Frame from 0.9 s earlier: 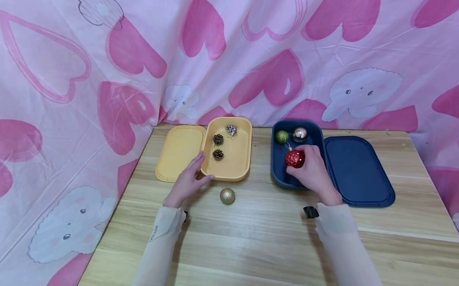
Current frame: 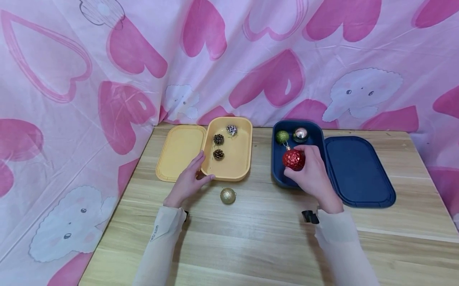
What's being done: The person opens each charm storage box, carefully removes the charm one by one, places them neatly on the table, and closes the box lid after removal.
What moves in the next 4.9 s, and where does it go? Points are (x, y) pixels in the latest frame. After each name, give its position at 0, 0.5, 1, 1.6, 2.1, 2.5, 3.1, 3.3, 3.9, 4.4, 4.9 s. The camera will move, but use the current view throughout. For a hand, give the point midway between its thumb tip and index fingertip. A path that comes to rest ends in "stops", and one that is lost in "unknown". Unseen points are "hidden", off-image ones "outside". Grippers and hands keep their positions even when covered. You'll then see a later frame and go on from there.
red textured Christmas ball: (293, 160) (287, 165) (279, 170) (273, 176) (267, 182) (261, 188) (258, 192) (258, 193) (258, 195) stops
right hand: (293, 158) (286, 163) (279, 170) (273, 175) (266, 182) (261, 188) (259, 192) (259, 193) (259, 196) stops

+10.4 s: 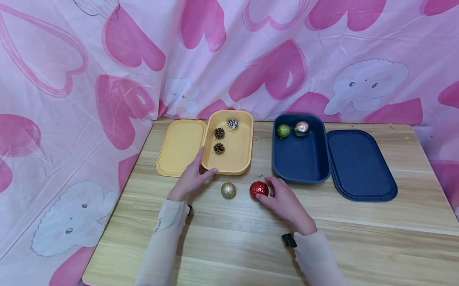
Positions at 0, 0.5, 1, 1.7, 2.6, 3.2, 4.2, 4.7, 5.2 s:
green glitter Christmas ball: (283, 131) (283, 131) (283, 131) (283, 131) (283, 131) (283, 131) (281, 138) (281, 148) (281, 150)
right hand: (262, 188) (265, 188) (270, 189) (288, 164) (292, 139) (289, 132) (282, 137) (280, 144) (280, 148)

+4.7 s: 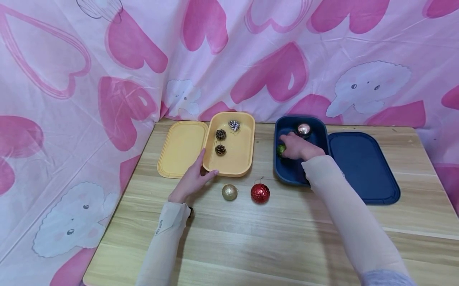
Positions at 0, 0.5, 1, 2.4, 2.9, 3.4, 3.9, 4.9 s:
green glitter Christmas ball: (283, 150) (283, 152) (283, 154) (290, 156) (293, 154) (295, 153) (294, 151) (286, 154)
right hand: (282, 145) (281, 150) (282, 154) (290, 156) (293, 156) (295, 154) (293, 152) (285, 152)

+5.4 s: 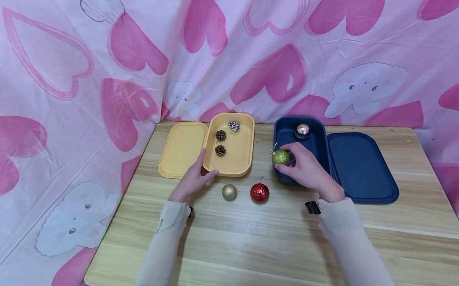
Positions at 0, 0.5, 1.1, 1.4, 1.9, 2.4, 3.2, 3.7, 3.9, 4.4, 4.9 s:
green glitter Christmas ball: (281, 159) (283, 160) (286, 165) (285, 172) (289, 178) (292, 187) (293, 196) stops
right hand: (280, 157) (282, 158) (284, 163) (284, 170) (289, 178) (291, 186) (293, 196) stops

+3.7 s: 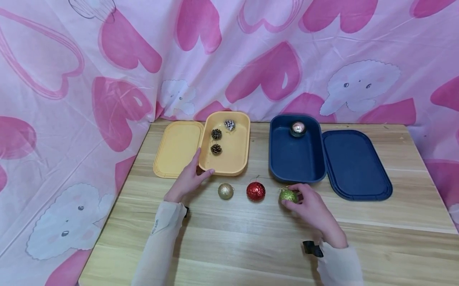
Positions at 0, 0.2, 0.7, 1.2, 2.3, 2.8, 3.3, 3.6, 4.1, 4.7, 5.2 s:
green glitter Christmas ball: (288, 197) (288, 197) (287, 197) (287, 196) (278, 189) (283, 191) stops
right hand: (288, 197) (287, 196) (286, 196) (286, 196) (287, 193) (287, 191) (288, 194) (289, 194) (290, 193) (291, 191) (299, 191)

